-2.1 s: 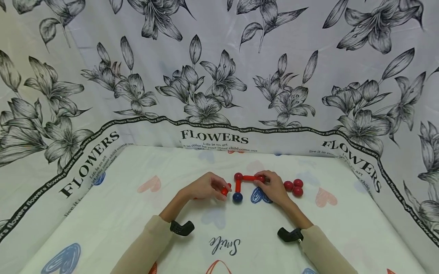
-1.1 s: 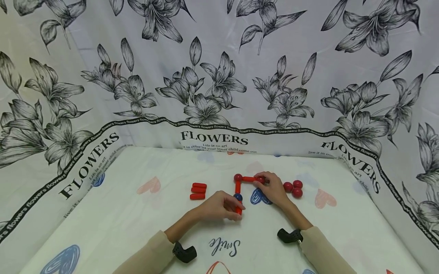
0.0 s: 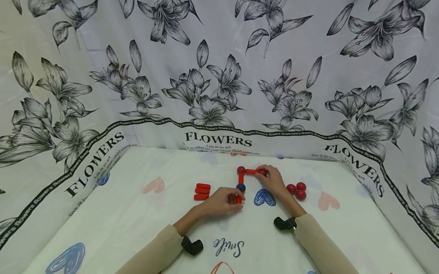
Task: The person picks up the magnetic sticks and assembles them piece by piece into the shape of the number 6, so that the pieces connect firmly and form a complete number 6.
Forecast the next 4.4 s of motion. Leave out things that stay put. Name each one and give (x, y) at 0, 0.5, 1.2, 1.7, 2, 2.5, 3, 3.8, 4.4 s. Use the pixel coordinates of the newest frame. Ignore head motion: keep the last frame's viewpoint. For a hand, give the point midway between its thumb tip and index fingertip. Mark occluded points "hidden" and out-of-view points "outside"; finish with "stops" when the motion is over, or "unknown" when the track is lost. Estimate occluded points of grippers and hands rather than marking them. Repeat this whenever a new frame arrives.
red magnetic ball: (301, 186) (301, 186) (301, 186) (301, 186) (300, 186) (303, 184) (293, 176) (260, 197) (245, 205)
right hand: (252, 172) (253, 167) (273, 171) (293, 178) (298, 183) (299, 183) (291, 174) (255, 197) (241, 206)

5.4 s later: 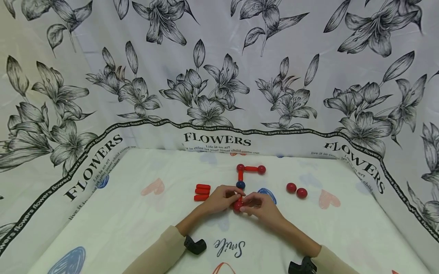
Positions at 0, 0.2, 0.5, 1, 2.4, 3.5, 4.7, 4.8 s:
red magnetic stick: (203, 186) (203, 186) (203, 186) (203, 186) (203, 186) (203, 188) (212, 176) (214, 175)
left hand: (238, 197) (238, 197) (238, 197) (238, 198) (203, 177) (200, 183) (209, 175) (211, 175)
right hand: (238, 206) (247, 194) (254, 172) stops

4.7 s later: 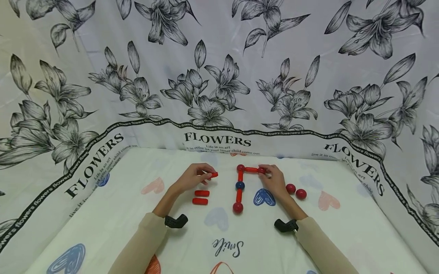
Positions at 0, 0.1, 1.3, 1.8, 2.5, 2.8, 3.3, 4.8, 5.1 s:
red magnetic stick: (211, 176) (214, 175) (250, 177) (251, 184) (250, 184) (251, 184) (250, 183) (251, 188) (251, 187)
left hand: (209, 174) (211, 175) (247, 177) (250, 180) (240, 186) stops
right hand: (255, 170) (255, 170) (255, 170) (255, 170) (255, 169) (255, 170) (247, 182) (248, 188) (248, 189)

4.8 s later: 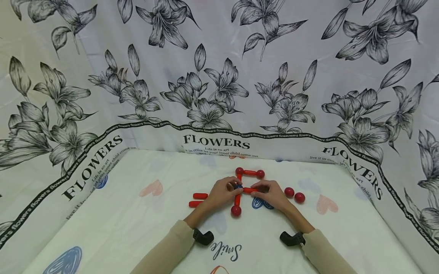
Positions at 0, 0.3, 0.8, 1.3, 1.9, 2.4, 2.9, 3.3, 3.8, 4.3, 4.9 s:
red magnetic stick: (200, 196) (200, 196) (200, 196) (200, 196) (201, 196) (206, 189) (219, 187) (232, 189) (241, 193) (249, 198) (249, 200)
left hand: (238, 188) (238, 188) (228, 187) (203, 188) (196, 197) (200, 191) (214, 188) (228, 190) (237, 194) (246, 200) (242, 197)

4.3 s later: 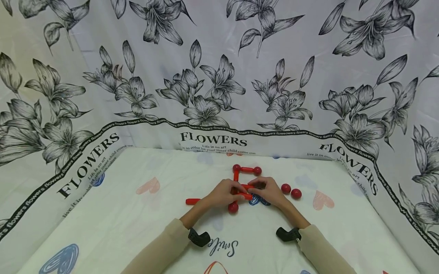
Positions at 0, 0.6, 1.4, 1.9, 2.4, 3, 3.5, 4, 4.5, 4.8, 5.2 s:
red magnetic stick: (245, 196) (245, 198) (245, 198) (245, 199) (245, 202) (247, 207) (246, 210) stops
left hand: (242, 198) (239, 195) (235, 196) (235, 196) (235, 197) (235, 196) (236, 193) (241, 187) stops
right hand: (243, 188) (244, 188) (246, 185) (242, 199) (244, 202) (245, 208) (244, 212) (243, 214) (243, 214) (243, 214) (245, 209)

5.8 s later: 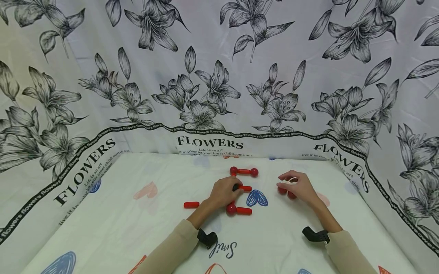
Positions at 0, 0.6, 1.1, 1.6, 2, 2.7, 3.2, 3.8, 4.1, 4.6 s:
red magnetic ball: (282, 190) (282, 187) (271, 184) (259, 186) (256, 189) stops
red magnetic stick: (191, 205) (191, 205) (191, 205) (191, 205) (191, 205) (191, 205) (191, 205) (193, 204) (194, 203) (198, 194)
left hand: (238, 189) (238, 190) (238, 190) (238, 189) (239, 189) (223, 180) (203, 189) (189, 204) (190, 207) (195, 195)
right hand: (274, 182) (275, 187) (264, 184) (253, 187) (250, 190) stops

